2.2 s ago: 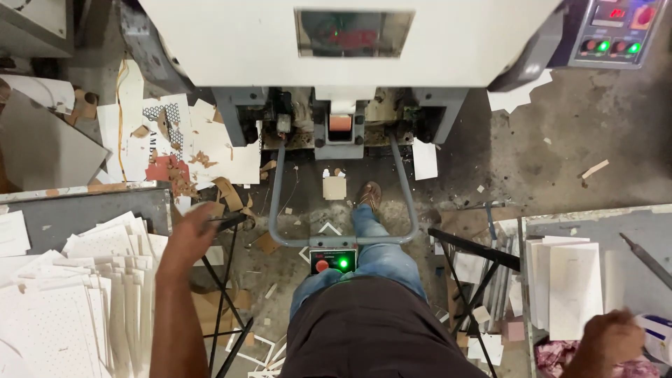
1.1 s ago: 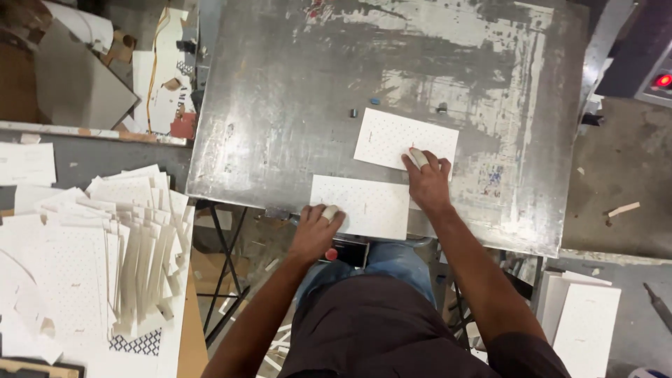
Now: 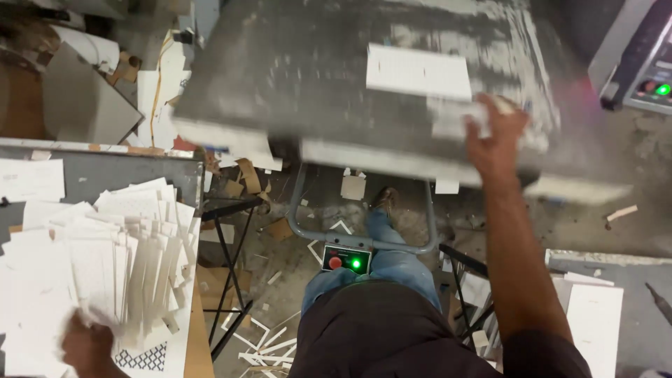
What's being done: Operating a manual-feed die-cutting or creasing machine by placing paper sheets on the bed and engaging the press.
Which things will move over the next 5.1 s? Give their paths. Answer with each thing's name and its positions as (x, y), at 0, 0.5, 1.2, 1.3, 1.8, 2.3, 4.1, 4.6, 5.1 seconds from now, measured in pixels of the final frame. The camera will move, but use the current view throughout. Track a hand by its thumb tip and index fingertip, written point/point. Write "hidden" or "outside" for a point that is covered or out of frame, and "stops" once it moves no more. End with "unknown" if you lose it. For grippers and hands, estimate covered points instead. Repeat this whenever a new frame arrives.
white dotted paper sheet: (418, 72) (418, 72) (418, 72) (418, 72) (418, 72) (387, 186) (53, 274) stops
white dotted paper sheet: (593, 329) (593, 329) (598, 330) (605, 336) (651, 218) (426, 146) hidden hidden hidden
white dotted paper sheet: hidden hidden hidden hidden hidden (593, 330) (593, 330) (593, 330) (647, 340)
left hand: (82, 320)/(77, 313) (110, 298)/(99, 288) (231, 218)/(233, 200) (250, 209)/(253, 192) (406, 150)/(415, 129) (382, 233)/(376, 196) (242, 246)/(239, 228) (283, 251)/(289, 234) (332, 206)/(340, 192)
right hand: (466, 123)/(479, 102) (537, 306)/(591, 314) (561, 347)/(572, 356) (584, 364)/(591, 373) (635, 271)/(635, 263) (438, 175)/(429, 161) (542, 248)/(574, 244) unknown

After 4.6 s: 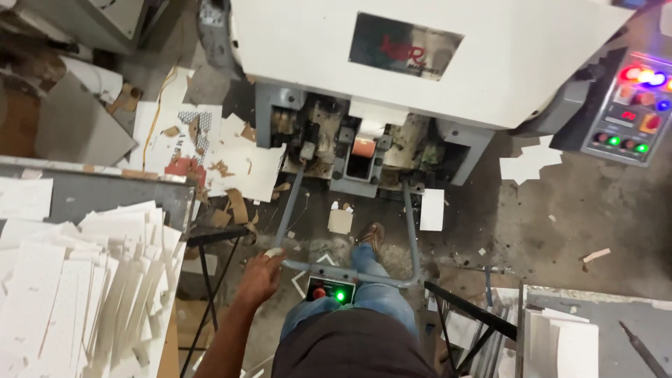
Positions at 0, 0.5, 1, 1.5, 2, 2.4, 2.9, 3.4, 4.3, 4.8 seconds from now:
white dotted paper sheet: hidden hidden (402, 160) (357, 235) (269, 226) (38, 270) (56, 275) stops
white dotted paper sheet: (578, 352) (632, 357) (545, 178) (396, 172) (394, 170) (396, 149) hidden hidden (415, 87) (381, 199)
white dotted paper sheet: hidden hidden (578, 353) (578, 353) (578, 353) (578, 353) (578, 353) (580, 353) (634, 283) (427, 170)
left hand: (276, 270)/(284, 253) (327, 222)/(335, 209) (398, 207)/(396, 175) (334, 257)/(348, 243) (249, 249)/(253, 235) (10, 326)/(18, 317) (88, 310)/(66, 310) (192, 254)/(185, 243) (375, 183)/(387, 165) (379, 249)/(372, 211)

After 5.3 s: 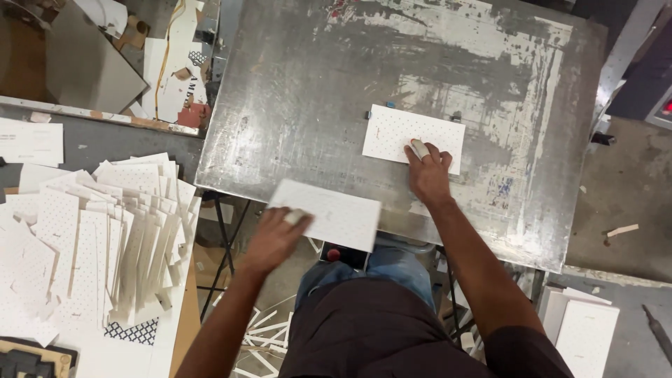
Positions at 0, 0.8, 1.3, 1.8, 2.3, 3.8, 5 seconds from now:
white dotted paper sheet: (326, 214) (45, 265) (56, 243) (56, 243) (56, 243) (56, 243) hidden
white dotted paper sheet: (414, 139) (422, 70) hidden hidden hidden (175, 193) (66, 237)
white dotted paper sheet: (585, 338) (585, 338) (585, 338) (592, 345) (662, 360) (414, 138) hidden
left hand: (294, 233)/(310, 216) (96, 287)/(85, 292) (148, 239)/(137, 232) (215, 212)/(209, 197) (290, 177)/(296, 160) (133, 229)/(145, 216) (189, 232)/(184, 218)
right hand: (414, 164)/(407, 148) (463, 119)/(477, 99) (541, 314)/(610, 331) (557, 341)/(560, 346) (644, 369)/(645, 372) (413, 164)/(406, 144) (522, 246)/(552, 243)

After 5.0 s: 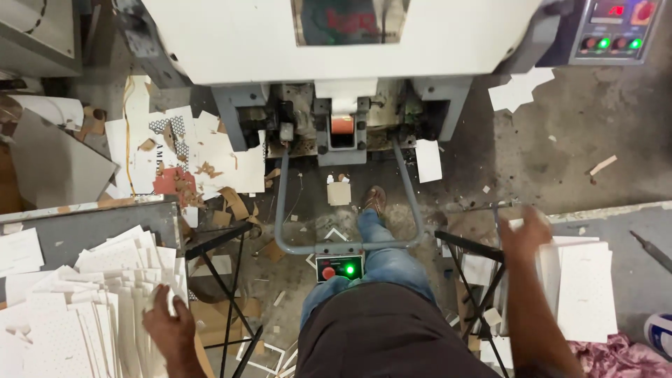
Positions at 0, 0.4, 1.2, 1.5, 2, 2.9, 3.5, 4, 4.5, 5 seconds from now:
white dotted paper sheet: hidden hidden (368, 82) (366, 139) (330, 220) (59, 332) hidden hidden hidden hidden
white dotted paper sheet: (586, 292) (603, 287) (628, 236) (511, 134) (360, 142) (372, 85) hidden hidden hidden (357, 143)
white dotted paper sheet: hidden hidden (595, 290) (595, 290) (595, 290) (595, 290) (595, 290) (599, 274) (583, 289) (494, 136)
left hand: (177, 297)/(168, 285) (222, 259)/(219, 247) (353, 173)/(361, 150) (373, 190)/(361, 158) (314, 253)/(322, 231) (95, 359)/(82, 351) unknown
right hand: (500, 218)/(525, 207) (577, 308)/(582, 319) (634, 270)/(625, 276) (537, 165)/(534, 157) (380, 168)/(369, 156) (376, 116)/(381, 89) (548, 225)/(602, 220) (584, 304)/(582, 306) (599, 315)/(603, 325) (514, 159)/(517, 157)

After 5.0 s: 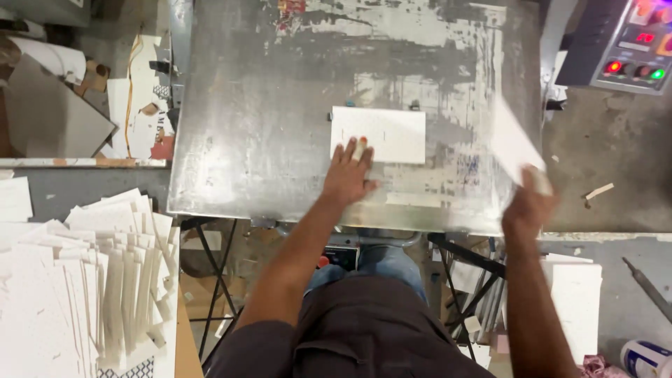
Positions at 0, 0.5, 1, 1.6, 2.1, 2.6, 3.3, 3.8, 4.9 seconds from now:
white dotted paper sheet: (378, 134) (345, 220) (125, 233) (25, 313) hidden hidden hidden hidden hidden
white dotted paper sheet: (517, 145) (380, 141) (374, 136) (376, 47) (376, 47) (376, 47) (376, 47) (361, 190) (27, 311)
white dotted paper sheet: (575, 310) (575, 310) (575, 310) (575, 310) (575, 318) (599, 313) (574, 114) (386, 140) (371, 116)
left hand: (379, 184)/(370, 148) (317, 248)/(330, 226) (87, 279)/(90, 263) (80, 332)/(67, 333) (152, 257)/(146, 247) (202, 239)/(199, 222) (380, 125)/(391, 103) (353, 237)/(353, 205) (80, 333)/(78, 333)
right hand: (530, 171)/(532, 170) (394, 169)/(385, 154) (376, 168)/(381, 138) (519, 137)/(538, 122) (540, 326)/(558, 334) (591, 330)/(591, 339) (587, 165)/(583, 150) (398, 169)/(387, 154) (390, 141)/(394, 112)

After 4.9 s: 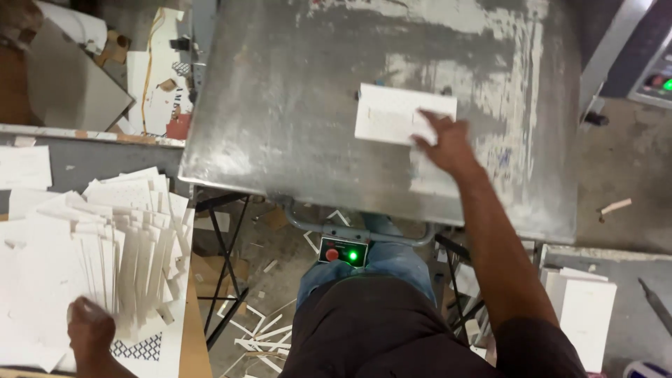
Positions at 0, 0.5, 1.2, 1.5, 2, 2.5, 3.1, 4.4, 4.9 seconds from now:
white dotted paper sheet: (405, 116) hidden hidden hidden (424, 82) (374, 198) (184, 197) hidden hidden
white dotted paper sheet: (586, 323) (586, 323) (603, 325) (643, 305) (624, 164) (408, 142) (401, 133) hidden hidden
left hand: (91, 304)/(89, 303) (125, 273)/(118, 257) (199, 229)/(199, 209) (252, 194)/(255, 178) (415, 139)/(422, 107) (353, 233)/(361, 211) (139, 229)/(146, 219) (177, 239)/(173, 223) (221, 217)/(223, 200)
right hand: (415, 140)/(423, 110) (559, 272)/(617, 272) (601, 346)/(582, 358) (647, 330)/(644, 327) (624, 201)/(618, 190) (416, 172)/(406, 157) (408, 167)/(399, 144) (533, 326)/(581, 340) (556, 338)/(562, 347)

